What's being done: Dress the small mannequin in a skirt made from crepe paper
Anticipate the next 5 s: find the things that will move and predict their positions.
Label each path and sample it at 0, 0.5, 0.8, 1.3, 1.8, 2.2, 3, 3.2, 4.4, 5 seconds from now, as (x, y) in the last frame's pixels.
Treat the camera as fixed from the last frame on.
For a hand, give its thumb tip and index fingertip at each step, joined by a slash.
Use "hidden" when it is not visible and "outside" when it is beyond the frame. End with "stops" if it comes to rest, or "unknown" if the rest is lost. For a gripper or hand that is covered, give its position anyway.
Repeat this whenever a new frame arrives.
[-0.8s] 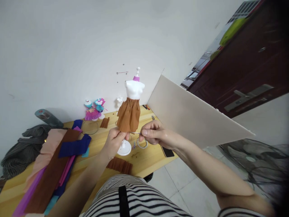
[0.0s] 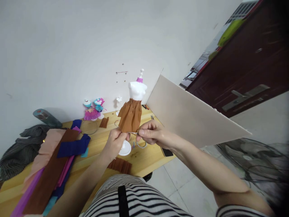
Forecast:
right hand: (138, 131)/(138, 141) (138, 132)/(138, 141) (138, 132)/(138, 142) (138, 132)/(137, 142) (138, 133)/(138, 142) (138, 133)/(139, 143) (139, 136)/(142, 143) (141, 135)/(144, 141) (138, 133)/(138, 143) (138, 133)/(137, 142)

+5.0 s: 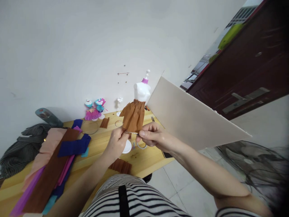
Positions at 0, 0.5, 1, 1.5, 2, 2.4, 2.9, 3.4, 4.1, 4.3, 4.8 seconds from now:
small white mannequin with brown skirt: (135, 113) (134, 113) (134, 113) (133, 114) (128, 114) (121, 114) (109, 118) (109, 121) (110, 125) stops
blue-handled thread snips: (136, 133) (136, 133) (136, 133) (135, 134) (134, 134) (136, 139) (136, 140) (132, 137) (123, 135) (124, 136) (125, 138)
left hand: (130, 130)/(129, 139) (129, 130)/(129, 139) (129, 130)/(129, 139) (127, 131)/(128, 138) (125, 129)/(126, 136) (124, 126)/(128, 131) (110, 130)/(117, 134) (113, 132)/(114, 138) (113, 137)/(112, 141) stops
right hand: (139, 133)/(138, 142) (138, 133)/(138, 142) (138, 133)/(138, 142) (139, 133)/(139, 143) (137, 134)/(140, 143) (141, 138)/(140, 147) (137, 136)/(132, 141) (128, 134)/(128, 138) (121, 138)/(120, 134) (121, 136)/(118, 131) (121, 141)/(120, 138)

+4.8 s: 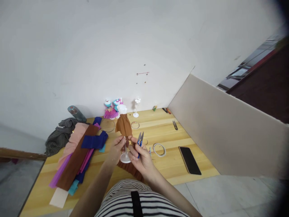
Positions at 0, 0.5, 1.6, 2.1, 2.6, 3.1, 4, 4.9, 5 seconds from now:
small white mannequin with brown skirt: (124, 126) (120, 129) (122, 130) (121, 129) (116, 132) (112, 136) (115, 137) (116, 135) (116, 135)
blue-handled thread snips: (140, 143) (146, 148) (139, 145) (139, 149) (136, 147) (128, 152) (133, 156) (145, 159) (146, 160)
left hand: (126, 138)/(128, 141) (123, 141)/(128, 142) (125, 140)/(129, 145) (127, 142)/(128, 140) (122, 142)/(123, 143) (118, 144)/(117, 150) (115, 135)/(116, 134) (113, 149)/(112, 149) (112, 155)/(112, 155)
right hand: (136, 146)/(134, 142) (134, 148)/(135, 148) (131, 144)/(132, 148) (130, 147)/(130, 148) (127, 147)/(128, 150) (120, 154)/(120, 154) (126, 156)/(126, 159) unknown

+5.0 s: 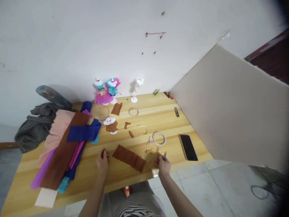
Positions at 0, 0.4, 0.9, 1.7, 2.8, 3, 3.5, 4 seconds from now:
blue-handled thread snips: (146, 153) (151, 153) (137, 156) (112, 179) (128, 158) (128, 159) stops
short brown crepe paper strip: (129, 158) (131, 158) (122, 159) (103, 164) (93, 152) stops
left hand: (107, 147)/(107, 146) (118, 151)/(117, 150) (120, 162)/(116, 156) (95, 160)/(93, 160) (80, 117)/(78, 115) (76, 130)/(76, 130) (73, 131)/(72, 133) unknown

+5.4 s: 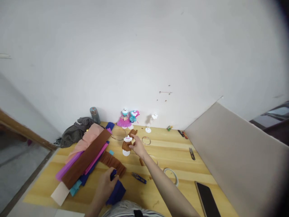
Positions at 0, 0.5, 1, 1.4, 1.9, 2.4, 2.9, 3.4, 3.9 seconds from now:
small white mannequin with brown skirt: (127, 145) (127, 144) (130, 145) (138, 151) (155, 159) (159, 167) (138, 145) (119, 137) (144, 131)
blue-handled thread snips: (140, 178) (140, 178) (140, 178) (140, 178) (140, 178) (140, 178) (140, 178) (142, 180) (145, 181)
dark blue crepe paper piece: (116, 190) (125, 175) stops
left hand: (117, 176)/(117, 175) (120, 163)/(119, 152) (130, 156)/(128, 164) (136, 166)/(137, 171) (135, 159)/(135, 158) (147, 177)/(146, 193) (136, 163)/(135, 167) (129, 150)/(127, 151) (150, 145)/(149, 149)
right hand: (131, 145)/(130, 135) (130, 138)/(133, 136) (141, 134)/(140, 135) (149, 135)/(144, 136) (177, 143)/(165, 140) (177, 142)/(164, 146) (167, 144)/(160, 140) unknown

